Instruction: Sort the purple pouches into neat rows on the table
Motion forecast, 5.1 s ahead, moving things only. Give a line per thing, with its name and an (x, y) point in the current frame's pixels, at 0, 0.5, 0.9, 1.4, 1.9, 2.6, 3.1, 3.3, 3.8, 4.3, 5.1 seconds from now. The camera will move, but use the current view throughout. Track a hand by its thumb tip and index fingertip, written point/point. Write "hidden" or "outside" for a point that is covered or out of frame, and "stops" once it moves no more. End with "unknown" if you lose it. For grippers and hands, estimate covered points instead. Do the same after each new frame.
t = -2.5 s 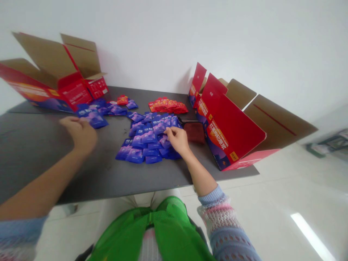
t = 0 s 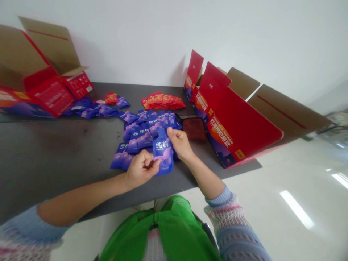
purple pouch: (163, 152) (167, 135) (172, 122) (170, 121) (173, 122) (173, 122) (173, 122) hidden hidden hidden hidden
pair of purple pouches: hidden hidden (88, 113) (88, 113) (88, 113) (96, 134) (90, 142) (90, 123) (166, 115) (169, 118) (165, 116)
left hand: (158, 161)/(147, 166) (126, 132)/(115, 130) unknown
right hand: (165, 128)/(169, 142) (172, 123)/(169, 128) (173, 112)/(172, 113) (172, 119)/(175, 115) (181, 119)/(180, 119) (182, 120)/(181, 119) (180, 121)/(178, 121) (176, 120)/(175, 121) (159, 132)/(161, 131) (162, 128)/(166, 132) (162, 130)/(168, 142)

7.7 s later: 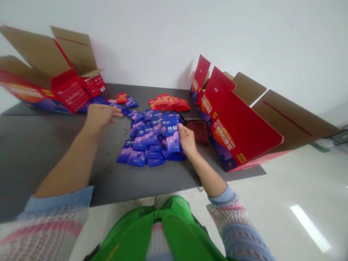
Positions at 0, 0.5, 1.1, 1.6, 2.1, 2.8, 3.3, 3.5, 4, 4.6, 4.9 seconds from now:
pair of purple pouches: (172, 135) (170, 131) (163, 134) (162, 139) stops
purple pouch: hidden (114, 109) (114, 109) (114, 109) (115, 109) (158, 135) (173, 125) (171, 129) (168, 118) (162, 118) (159, 123)
right hand: (179, 124)/(180, 135) (171, 117)/(176, 132) (167, 125)/(174, 121) (174, 125)/(178, 120) (180, 125)/(183, 119) (157, 136)/(154, 139) (170, 122)/(168, 126) (165, 128)/(166, 133) (163, 126)/(168, 142) (161, 128)/(169, 142) (161, 131)/(171, 144)

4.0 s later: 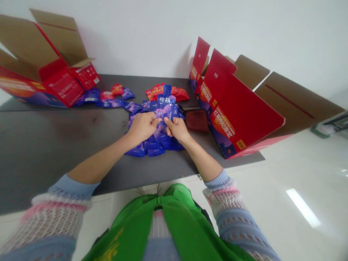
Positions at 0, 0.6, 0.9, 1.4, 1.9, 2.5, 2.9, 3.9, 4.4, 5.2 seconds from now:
purple pouch: (165, 107) (159, 107) (157, 111) (162, 113) (173, 129) (193, 131) (198, 145) (184, 137) stops
purple pouch: (113, 103) (113, 103) (113, 103) (113, 103) (113, 103) (113, 103) (113, 103) (113, 103) (114, 102) (97, 111)
left hand: (158, 120)/(152, 126) (156, 122)/(150, 129) (156, 126)/(150, 136) (155, 130)/(145, 139) (165, 140)/(155, 149) (127, 113)/(123, 115) (111, 107)/(111, 109) (102, 109)/(101, 110) (115, 106)/(114, 99) (98, 116)/(95, 108)
right hand: (161, 115)/(167, 132) (159, 118)/(168, 131) (159, 120)/(170, 133) (168, 112)/(167, 123) (176, 107)/(174, 123) (183, 119)/(189, 123) (187, 136)/(192, 135) (190, 122)/(193, 130) unknown

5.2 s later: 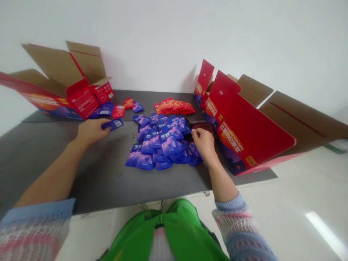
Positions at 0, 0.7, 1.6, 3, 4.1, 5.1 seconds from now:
purple pouch: (112, 125) (170, 150) (173, 129) (173, 143) (177, 156) (207, 145)
left hand: (111, 128)/(108, 121) (159, 148)/(165, 148) (172, 140)/(167, 143) (167, 134)/(162, 132) (171, 138)/(171, 140) (179, 185)/(177, 172)
right hand: (193, 131)/(191, 134) (171, 148)/(172, 154) (173, 139)/(176, 154) (172, 154)/(184, 158) (171, 140)/(180, 154) (208, 157)/(222, 170)

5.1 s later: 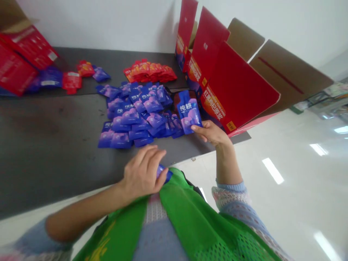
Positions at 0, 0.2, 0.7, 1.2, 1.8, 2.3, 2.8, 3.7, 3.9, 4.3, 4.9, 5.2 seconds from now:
purple pouch: (189, 114) (200, 120) (203, 145) (176, 144) (166, 126) (158, 97) (177, 112) (174, 119) (172, 121) stops
purple pouch: (164, 174) (160, 178) (138, 203) (138, 203) (138, 203) (138, 203) (138, 203) hidden hidden hidden hidden hidden
left hand: (160, 158)/(158, 146) (161, 164)/(155, 163) (128, 172)/(125, 182) (136, 152)/(132, 160) (145, 151)/(137, 157) (144, 153)/(137, 159) (145, 154)/(138, 159) (146, 155)/(140, 161) (148, 153)/(142, 158) (125, 139)/(119, 148) (70, 81)/(63, 82) (83, 86)/(71, 85)
right hand: (189, 126)/(203, 138) (202, 134)/(217, 149) (206, 160)/(223, 167) (184, 155)/(199, 154) (176, 135)/(196, 139) (163, 105)/(183, 115) (178, 111)/(196, 117) (176, 119)/(183, 126) (175, 118)/(183, 122) (168, 122)/(177, 121) (174, 125)/(176, 117) (180, 121)/(183, 114)

